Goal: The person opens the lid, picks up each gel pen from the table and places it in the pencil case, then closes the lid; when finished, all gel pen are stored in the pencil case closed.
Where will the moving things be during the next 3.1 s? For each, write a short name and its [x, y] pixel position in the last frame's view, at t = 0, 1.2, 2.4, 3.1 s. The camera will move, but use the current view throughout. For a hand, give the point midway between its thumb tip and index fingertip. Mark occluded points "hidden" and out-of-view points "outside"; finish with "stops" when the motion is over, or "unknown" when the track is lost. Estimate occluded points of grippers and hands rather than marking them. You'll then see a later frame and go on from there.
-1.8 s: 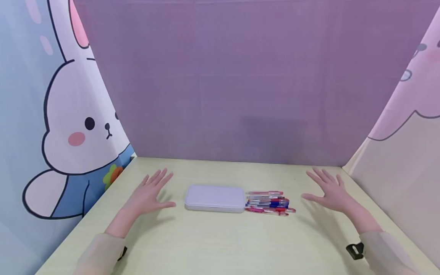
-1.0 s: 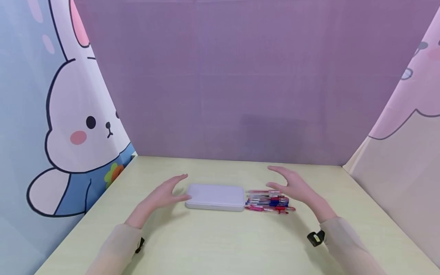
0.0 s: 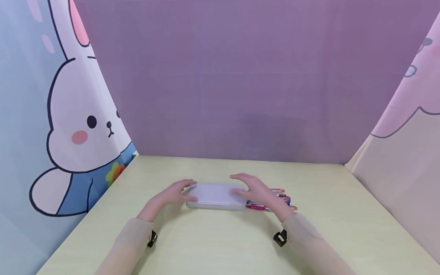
lavender pencil case: [217, 196] [214, 191] [212, 187] [218, 189]
right hand: [230, 185] [221, 194] [219, 185] [224, 179]

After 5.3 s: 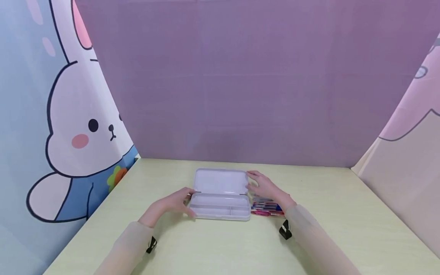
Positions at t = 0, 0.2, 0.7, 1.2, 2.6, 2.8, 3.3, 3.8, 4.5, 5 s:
pink gel pen: hidden hidden hidden [269, 198] [269, 198] [269, 197] [269, 198] [272, 195] [265, 188] [248, 189]
right hand: [245, 179] [245, 179] [246, 181] [255, 180] [278, 195] [278, 198] [278, 198] [281, 196] [271, 191] [255, 191]

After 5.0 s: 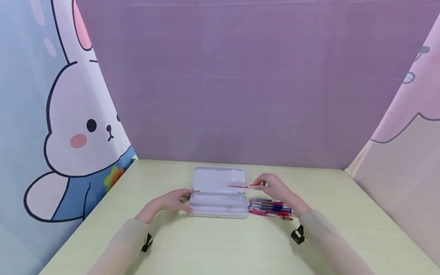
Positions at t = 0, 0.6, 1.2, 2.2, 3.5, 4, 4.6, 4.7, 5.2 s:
pink gel pen: [246, 186] [231, 191] [223, 195] stops
right hand: [252, 188] [238, 191] [233, 195] [230, 198] [244, 190] [257, 190] [271, 193] [273, 193] [277, 196]

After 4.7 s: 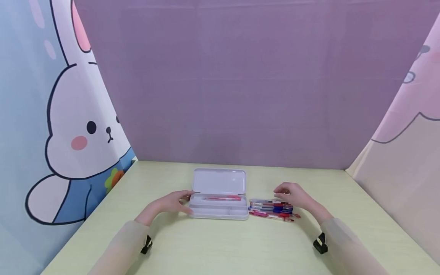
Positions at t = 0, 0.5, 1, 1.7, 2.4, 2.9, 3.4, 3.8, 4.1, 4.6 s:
clear white gel pen: [268, 201] [268, 201] [268, 201] [269, 201] [271, 198] [266, 192] [253, 192] [242, 193] [232, 196] [223, 199]
right hand: [274, 194] [278, 196] [277, 201] [278, 201] [281, 196] [278, 192] [265, 191] [253, 191] [243, 194] [232, 197]

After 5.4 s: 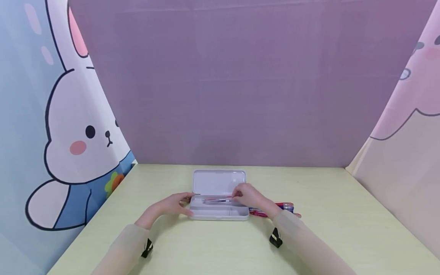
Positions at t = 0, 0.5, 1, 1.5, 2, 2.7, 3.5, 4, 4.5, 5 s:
right hand: [231, 200] [231, 201] [232, 200] [234, 197] [241, 194] [258, 192] [275, 198] [279, 200] [280, 205] [282, 205]

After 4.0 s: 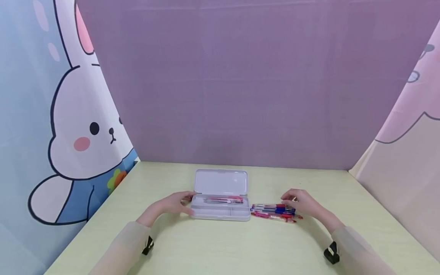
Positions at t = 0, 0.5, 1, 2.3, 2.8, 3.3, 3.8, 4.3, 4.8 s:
red-capped gel pen: [274, 205] [274, 205] [274, 205] [273, 200] [263, 196] [250, 196] [237, 197] [228, 200] [224, 202]
right hand: [281, 201] [282, 206] [284, 206] [285, 202] [276, 197] [264, 196] [250, 197] [239, 199] [235, 201]

